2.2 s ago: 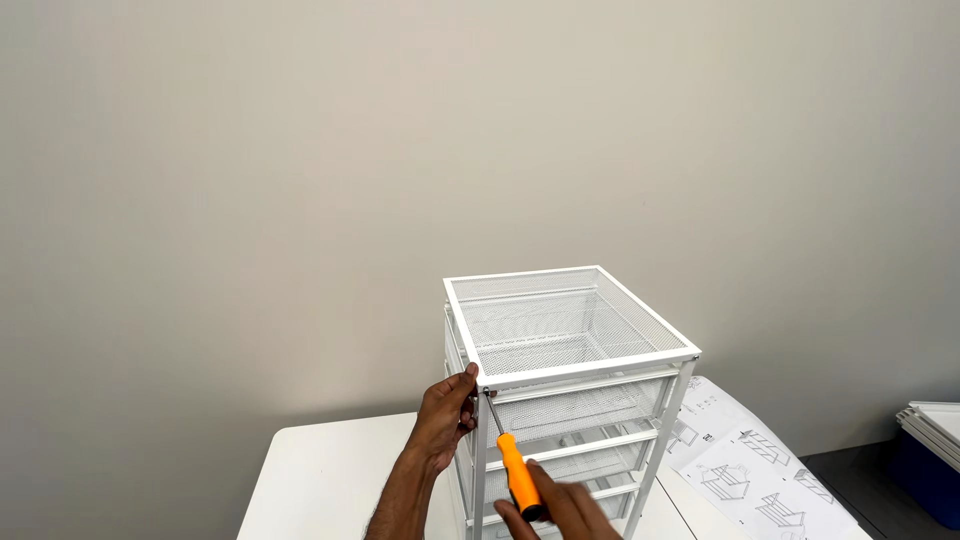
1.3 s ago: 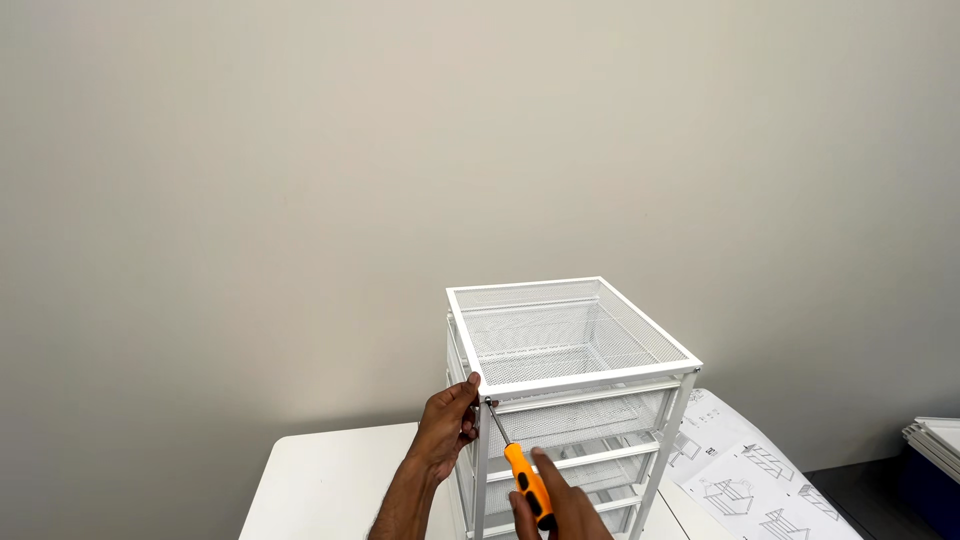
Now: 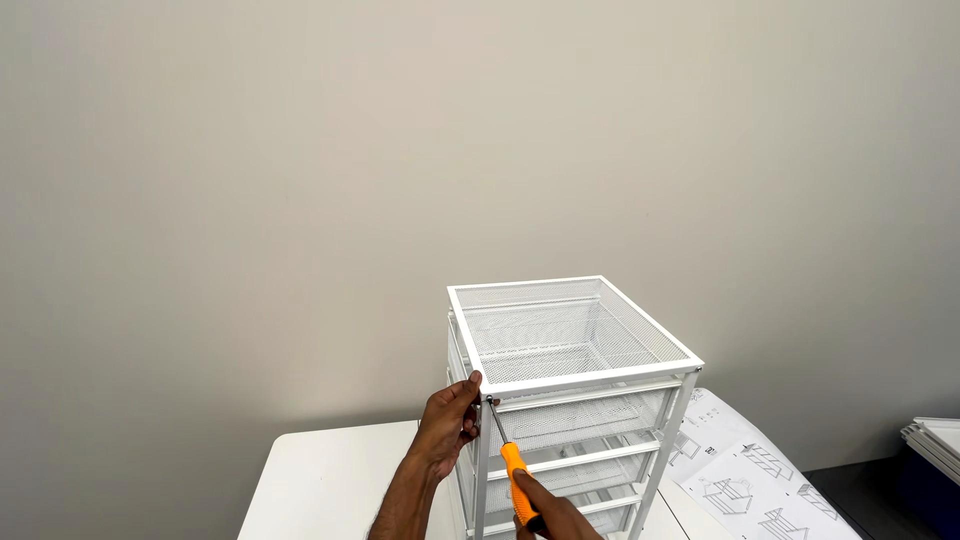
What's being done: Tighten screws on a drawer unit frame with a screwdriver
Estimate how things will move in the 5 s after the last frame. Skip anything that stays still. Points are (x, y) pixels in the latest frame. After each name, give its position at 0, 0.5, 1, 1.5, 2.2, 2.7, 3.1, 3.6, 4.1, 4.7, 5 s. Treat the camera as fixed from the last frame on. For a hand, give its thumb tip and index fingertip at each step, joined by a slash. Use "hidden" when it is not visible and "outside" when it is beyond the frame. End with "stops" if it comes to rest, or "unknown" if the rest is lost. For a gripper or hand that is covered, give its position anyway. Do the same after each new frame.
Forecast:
right hand: (516, 491)/(517, 478) (529, 488)/(537, 457) (503, 497)/(531, 457) (504, 501)/(513, 468) (507, 498)/(514, 478) (524, 487)/(541, 451) (510, 522)/(514, 469) (518, 490)/(528, 460) (511, 510)/(521, 464) (500, 506)/(512, 476) (509, 490)/(530, 458)

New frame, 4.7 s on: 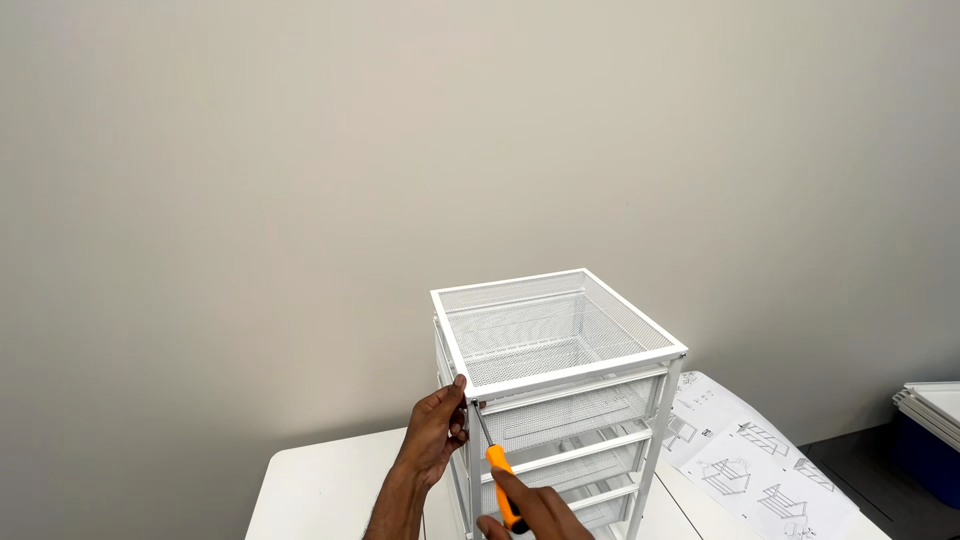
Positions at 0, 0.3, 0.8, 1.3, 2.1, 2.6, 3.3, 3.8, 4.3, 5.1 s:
right hand: (491, 506)/(501, 475) (497, 490)/(516, 456) (491, 493)/(496, 475) (486, 487)/(503, 455) (496, 491)/(512, 459) (506, 484)/(516, 464) (494, 493)/(514, 465) (496, 500)/(501, 479) (490, 491)/(494, 463) (505, 470)/(502, 455)

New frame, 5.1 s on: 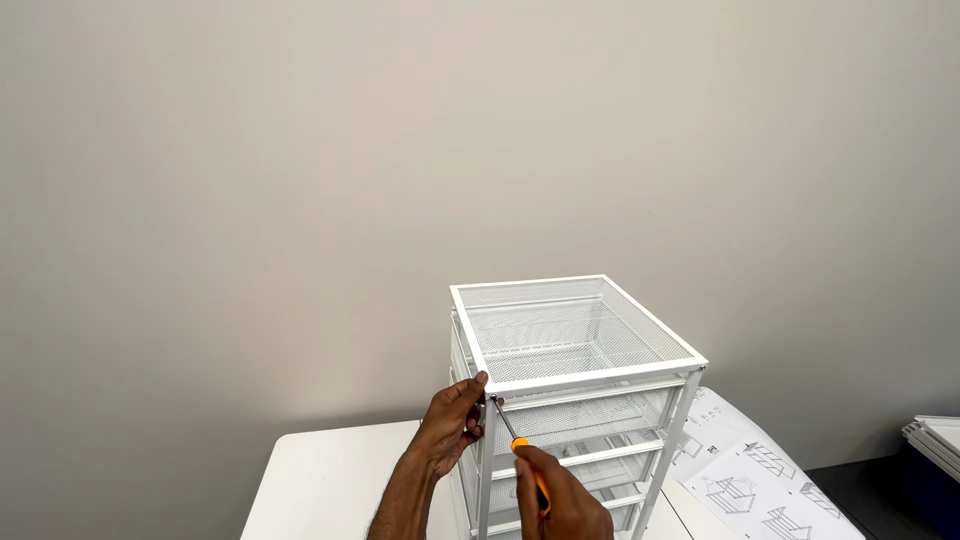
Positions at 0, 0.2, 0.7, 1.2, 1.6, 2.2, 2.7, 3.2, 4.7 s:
orange-handled screwdriver: (523, 453) (521, 461) (534, 459) (523, 463) (524, 457) (528, 453) (521, 461) (528, 459) (566, 473)
left hand: (486, 373)/(480, 401) (486, 373)/(478, 403) (486, 373)/(478, 401) (486, 375)/(479, 401) (486, 375)/(479, 401) (486, 375)/(477, 403) (489, 375)/(483, 401) (489, 375)/(480, 401) (483, 399)/(483, 387)
right hand: (523, 467)/(521, 451) (523, 491)/(516, 452) (535, 467)/(535, 449) (523, 488)/(514, 457) (519, 464)/(531, 456) (525, 461)/(532, 457) (516, 478)/(523, 453) (528, 476)/(536, 450) (557, 488)/(571, 464)

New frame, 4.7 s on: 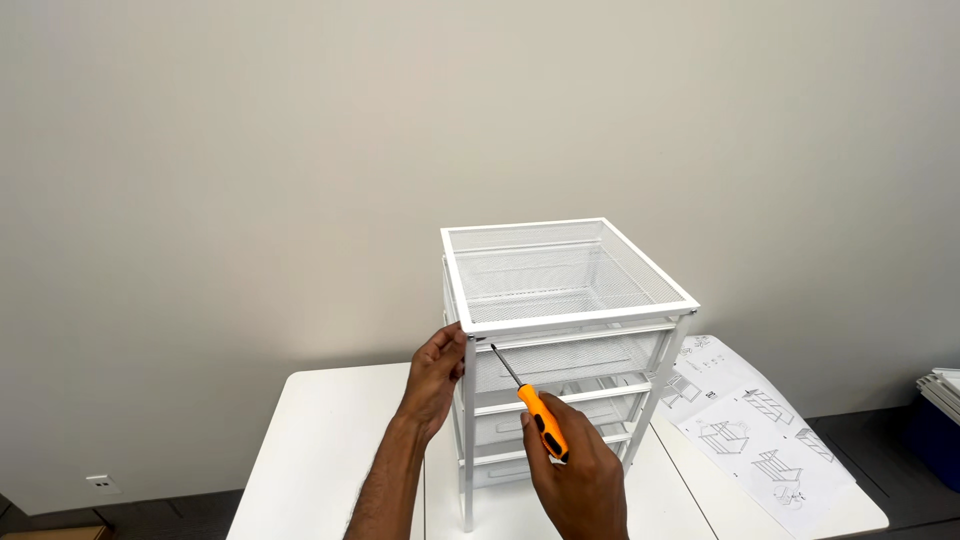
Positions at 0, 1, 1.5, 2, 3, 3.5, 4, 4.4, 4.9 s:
orange-handled screwdriver: (534, 405) (561, 525) outside (687, 518) (673, 504) (679, 512) stops
left hand: (466, 336)/(469, 325) (548, 526)/(549, 516) outside (692, 534)/(679, 518) (656, 530)/(646, 526) (415, 478)/(415, 472) (477, 424)/(454, 394) (524, 448)/(511, 431) (487, 423)/(478, 412)
right hand: (529, 419)/(543, 398) outside/(567, 524) outside (689, 536)/(685, 528) (677, 522)/(674, 506) (661, 431)/(657, 415) (653, 401)/(658, 388) (662, 381)/(660, 368) (664, 382)/(679, 365)

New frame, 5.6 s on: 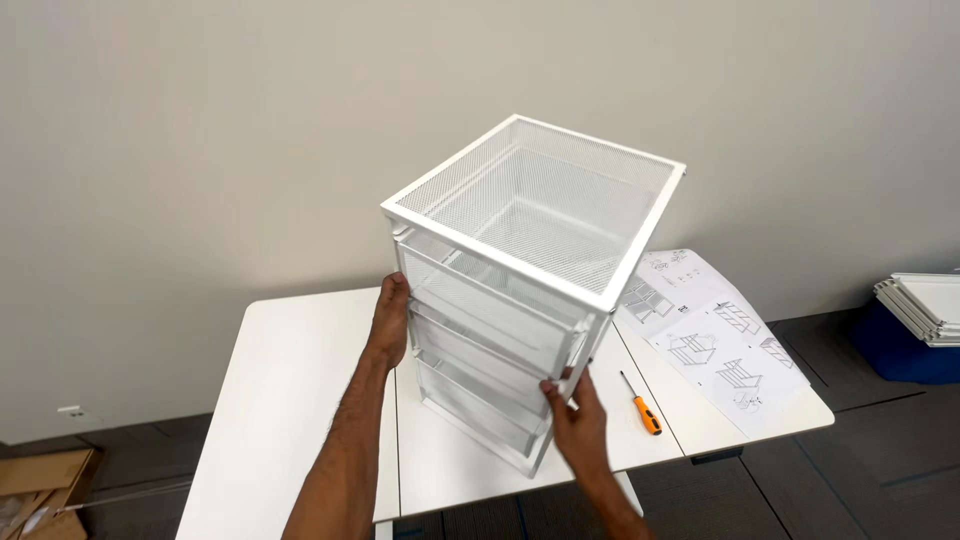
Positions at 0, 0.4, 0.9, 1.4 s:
left hand: (400, 275)/(409, 289) (420, 310)/(428, 308) (467, 338)/(430, 312) (477, 356)/(429, 327)
right hand: (548, 385)/(568, 357) (591, 335)/(602, 309) (618, 318)/(610, 299) (621, 329)/(628, 296)

